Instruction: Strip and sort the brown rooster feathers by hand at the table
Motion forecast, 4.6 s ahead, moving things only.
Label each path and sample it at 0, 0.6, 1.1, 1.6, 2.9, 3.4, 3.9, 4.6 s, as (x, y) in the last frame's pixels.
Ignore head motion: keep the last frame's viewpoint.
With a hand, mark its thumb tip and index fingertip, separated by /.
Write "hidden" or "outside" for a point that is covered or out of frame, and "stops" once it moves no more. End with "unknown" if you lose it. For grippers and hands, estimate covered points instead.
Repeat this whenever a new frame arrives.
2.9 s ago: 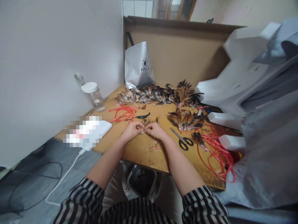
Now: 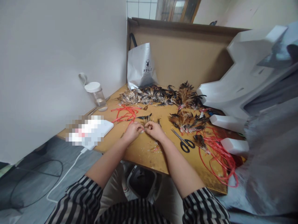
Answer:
bunch of brown rooster feathers: (145, 124) (145, 124) (144, 123) (144, 123) (145, 125) (143, 124) (143, 122) (138, 123)
right hand: (146, 130)/(145, 128) (145, 130)/(144, 130) (145, 130)/(145, 130) (145, 130)/(146, 131) (148, 134)/(148, 136) (145, 128)/(145, 131) (145, 129)/(144, 132) (144, 129)/(150, 133)

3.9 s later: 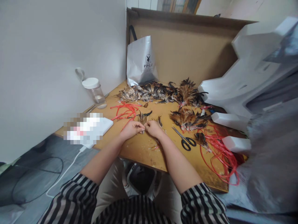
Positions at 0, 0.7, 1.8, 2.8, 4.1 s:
right hand: (146, 127)/(144, 129) (145, 127)/(150, 131) (146, 121)/(147, 121) (146, 130)/(146, 132) (145, 128)/(142, 129)

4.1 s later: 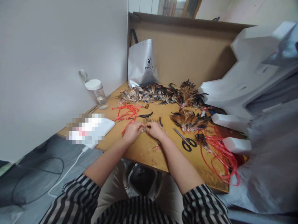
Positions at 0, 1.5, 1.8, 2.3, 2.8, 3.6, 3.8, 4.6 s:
bunch of brown rooster feathers: (146, 123) (146, 124) (146, 123) (147, 122) (149, 119) (161, 109) (160, 109) (154, 109)
left hand: (142, 128)/(145, 127) (141, 132)/(142, 133) (140, 131)/(141, 132) (147, 129)/(145, 128) (149, 126)/(148, 125) (154, 116)/(154, 115) (154, 116)/(154, 115) (154, 116)/(153, 118)
right hand: (146, 129)/(143, 130) (150, 127)/(150, 128) (151, 126)/(150, 128) (151, 125)/(149, 127) (152, 122)/(150, 123) (160, 113)/(160, 115) (159, 114)/(159, 116) (158, 115)/(159, 117)

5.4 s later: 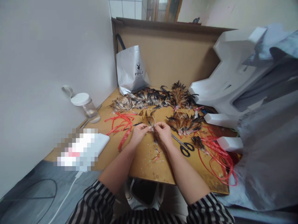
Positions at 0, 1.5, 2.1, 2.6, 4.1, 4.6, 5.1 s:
right hand: (155, 125)/(155, 127) (154, 127)/(156, 129) (152, 128)/(155, 130) (152, 127)/(153, 128) (151, 130)/(153, 131) stops

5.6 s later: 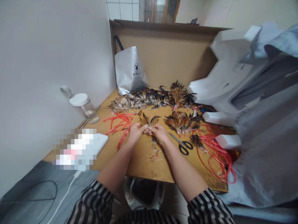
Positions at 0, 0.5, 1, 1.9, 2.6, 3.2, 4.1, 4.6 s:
bunch of brown rooster feathers: (149, 122) (151, 121) (152, 121) (180, 124) hidden hidden hidden hidden
left hand: (148, 125)/(147, 126) (152, 129)/(149, 128) (151, 130)/(148, 129) (154, 133)/(153, 131) (147, 125)/(146, 125) (149, 127)/(148, 127) (152, 129)/(152, 132) (152, 131)/(150, 132)
right hand: (148, 128)/(151, 129) (151, 126)/(154, 127) (149, 127)/(152, 129) (183, 132)/(185, 134) (165, 132)/(165, 134) (159, 132)/(159, 134) (155, 130)/(155, 127) (152, 132)/(152, 131)

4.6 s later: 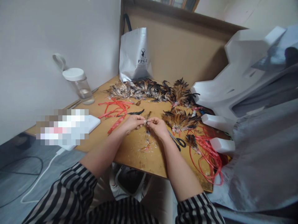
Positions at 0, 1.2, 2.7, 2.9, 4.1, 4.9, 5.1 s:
left hand: (147, 121)/(145, 122) (146, 120)/(144, 121) (148, 124)/(148, 126) stops
right hand: (147, 123)/(148, 122) (150, 124)/(150, 124) (151, 119)/(154, 123) (151, 119)/(154, 123) (149, 120)/(151, 122) stops

